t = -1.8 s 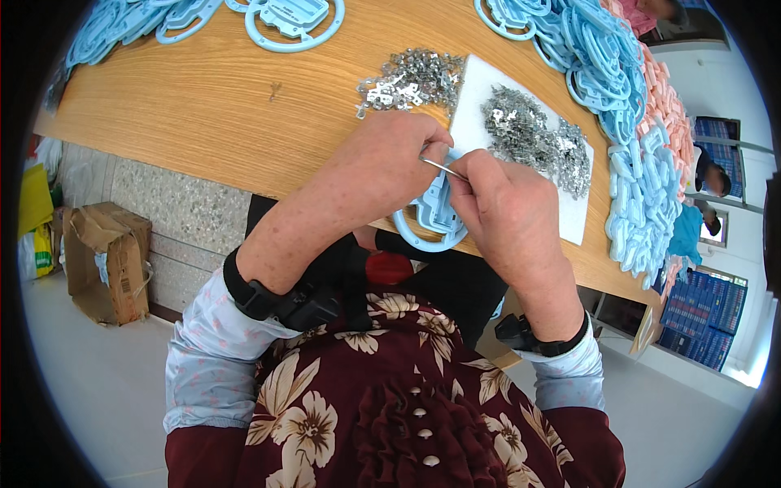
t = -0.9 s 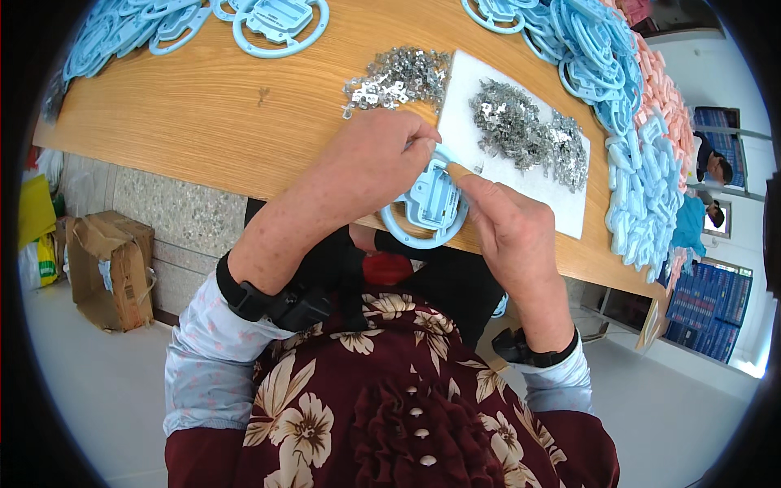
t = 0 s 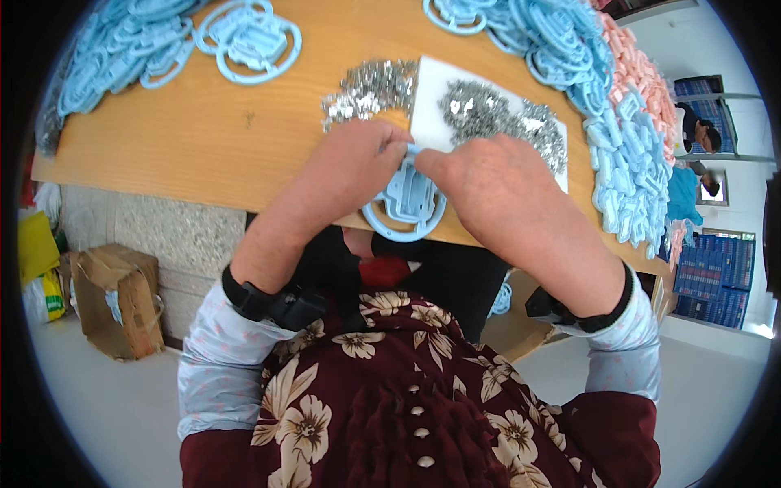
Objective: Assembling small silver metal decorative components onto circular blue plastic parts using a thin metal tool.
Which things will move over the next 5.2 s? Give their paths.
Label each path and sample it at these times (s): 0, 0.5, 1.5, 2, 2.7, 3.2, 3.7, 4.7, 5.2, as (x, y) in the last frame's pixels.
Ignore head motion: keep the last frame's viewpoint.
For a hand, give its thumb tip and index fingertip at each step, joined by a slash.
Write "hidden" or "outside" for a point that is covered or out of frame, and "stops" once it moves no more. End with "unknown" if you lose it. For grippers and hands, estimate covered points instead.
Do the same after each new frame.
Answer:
circular blue plastic part: (406, 196) (444, 210) (421, 199) (508, 255) hidden hidden hidden hidden hidden
circular blue plastic part: (257, 46) (257, 46) (257, 46) (257, 46) (272, 35) (430, 219) (404, 203) (423, 180) (430, 149)
thin metal tool: hidden (490, 167) (488, 163) hidden hidden (497, 214) (465, 173) (494, 169) (506, 181)
left hand: (400, 147)/(401, 145) (428, 175)/(443, 161) (436, 166)/(467, 190) (466, 217)/(472, 216) (290, 31)/outside (439, 205)/(428, 158) (402, 156)/(416, 151) (415, 132)/(425, 128) (428, 107)/(428, 99)
right hand: (449, 182)/(433, 168) (484, 178)/(468, 178) (476, 187)/(453, 180) (547, 240)/(539, 248) (593, 255)/(576, 250) (468, 225)/(444, 217) (459, 173)/(463, 170) (466, 185)/(458, 184) (479, 178)/(477, 167)

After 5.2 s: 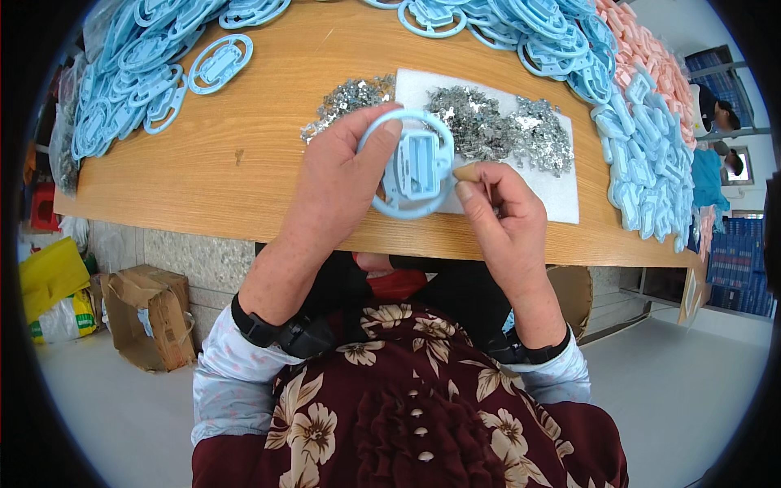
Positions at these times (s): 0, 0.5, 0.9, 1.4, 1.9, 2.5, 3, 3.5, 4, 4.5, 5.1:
circular blue plastic part: (409, 165) (465, 127) (330, 149) (385, 216) (401, 223) (404, 183) (405, 173) (395, 182) (395, 200) (390, 199) (414, 229)
thin metal tool: (493, 189) (485, 177) (420, 177) (458, 172) (464, 172) (510, 151) (485, 165) (500, 172) (469, 178) (476, 196) (488, 183)
small silver metal component: hidden hidden hidden hidden (419, 176) (470, 180) (450, 191) (460, 191) (436, 192) hidden hidden
left hand: (395, 124)/(402, 114) (437, 143)/(456, 113) (301, 116)/(310, 90) (386, 171)/(392, 170) (407, 177)/(406, 179) (385, 136)/(394, 130) (401, 183)/(375, 129) (389, 191)/(380, 172) (404, 217)/(388, 198) (392, 220)/(386, 188) (406, 224)/(421, 166)
right hand: (462, 189)/(461, 177) (459, 188)/(443, 182) (421, 179)/(423, 167) (425, 187)/(439, 182) (428, 183)/(433, 186) (483, 174)/(480, 182) (464, 187)/(451, 193) (473, 192)/(464, 197) (445, 200)/(451, 192) (440, 184)/(450, 178) (444, 203)/(437, 206)

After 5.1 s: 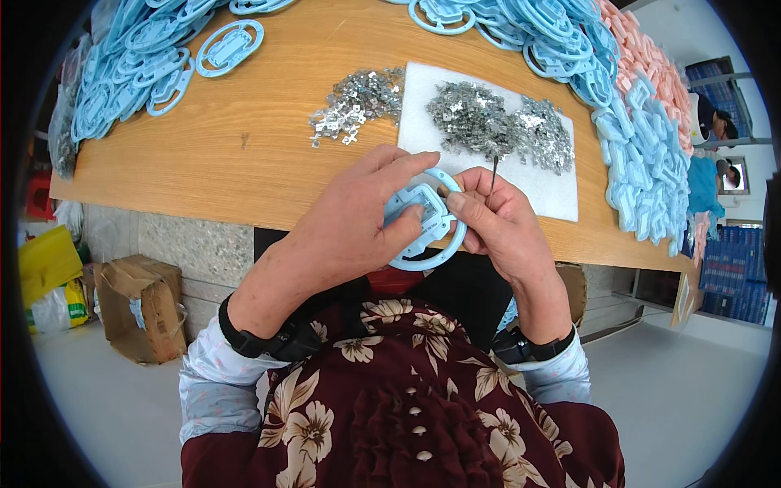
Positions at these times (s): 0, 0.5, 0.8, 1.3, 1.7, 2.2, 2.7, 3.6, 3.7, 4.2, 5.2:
circular blue plastic part: (421, 218) (406, 215) (408, 208) (374, 196) (381, 221) (316, 223) (315, 229) (385, 218) (384, 215) (342, 245) (308, 252)
thin metal tool: (494, 176) (476, 178) (490, 173) (472, 189) (454, 182) (340, 152) (327, 158) (441, 150) (443, 147) (397, 142) (298, 157)
left hand: (413, 213)/(429, 157) (393, 189)/(411, 179) (394, 194)/(395, 157) (380, 164)/(410, 172) (392, 190)/(412, 206) (311, 207)/(309, 174) (299, 169)/(313, 177) (391, 169)/(389, 177) (388, 168)/(390, 173) (333, 200)/(346, 197) (293, 204)/(309, 203)
right hand: (451, 194)/(443, 198) (445, 189)/(427, 190) (463, 182)/(442, 189) (437, 188)/(435, 172) (411, 203)/(416, 194) (347, 158)/(342, 144) (338, 170)/(338, 159) (413, 179)/(411, 182) (416, 176)/(412, 179) (404, 155)/(412, 148) (338, 152)/(337, 146)

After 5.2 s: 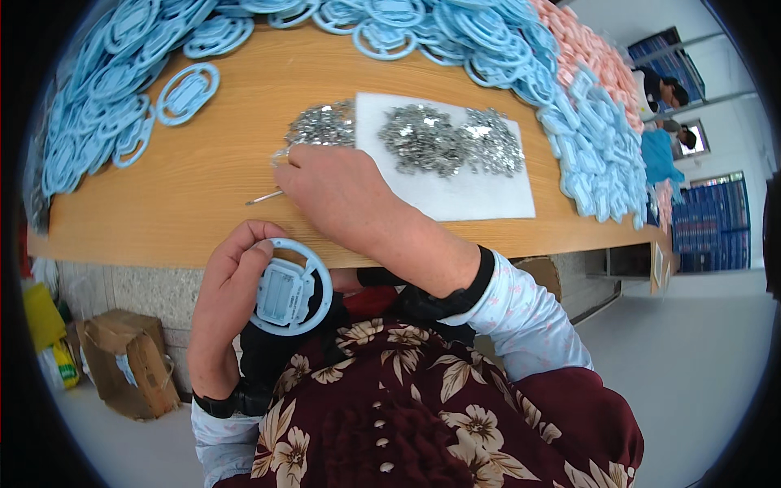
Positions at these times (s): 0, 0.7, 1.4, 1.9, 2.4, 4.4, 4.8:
circular blue plastic part: (287, 288) (356, 254) (361, 250) (378, 250) (372, 238) (375, 244) (376, 237)
thin metal tool: (265, 198) (490, 182) (503, 188) (433, 199) (417, 197) hidden (419, 195)
small silver metal component: hidden hidden (475, 173) (391, 197) hidden hidden hidden
left hand: (266, 244)/(281, 241) (340, 214)/(353, 202) (350, 212)/(363, 206) (379, 198)/(385, 205) (355, 190)/(368, 188) (354, 197)/(368, 193) (353, 193)/(374, 184)
right hand: (302, 189)/(300, 183) (479, 175)/(483, 169) (479, 178)/(481, 174) (400, 206)/(406, 196) (397, 216)/(403, 208) (429, 243)/(393, 209) (418, 212)/(409, 200)

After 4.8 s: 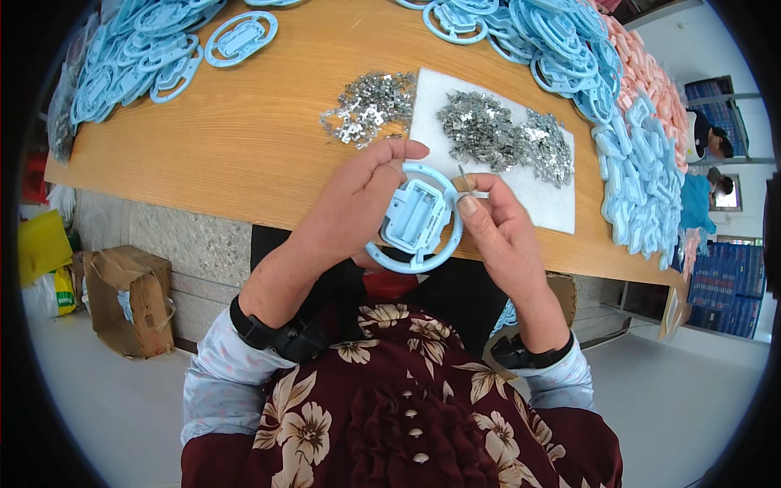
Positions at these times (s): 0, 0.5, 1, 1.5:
thin metal tool: (466, 182) (473, 180) (455, 183) (434, 187)
left hand: (399, 167)/(421, 162) (414, 184)/(425, 167) (403, 175)/(416, 166) (395, 172)/(414, 165)
right hand: (463, 199)/(454, 185) (480, 200)/(473, 182) (471, 226)/(450, 200) (467, 208)/(469, 187)

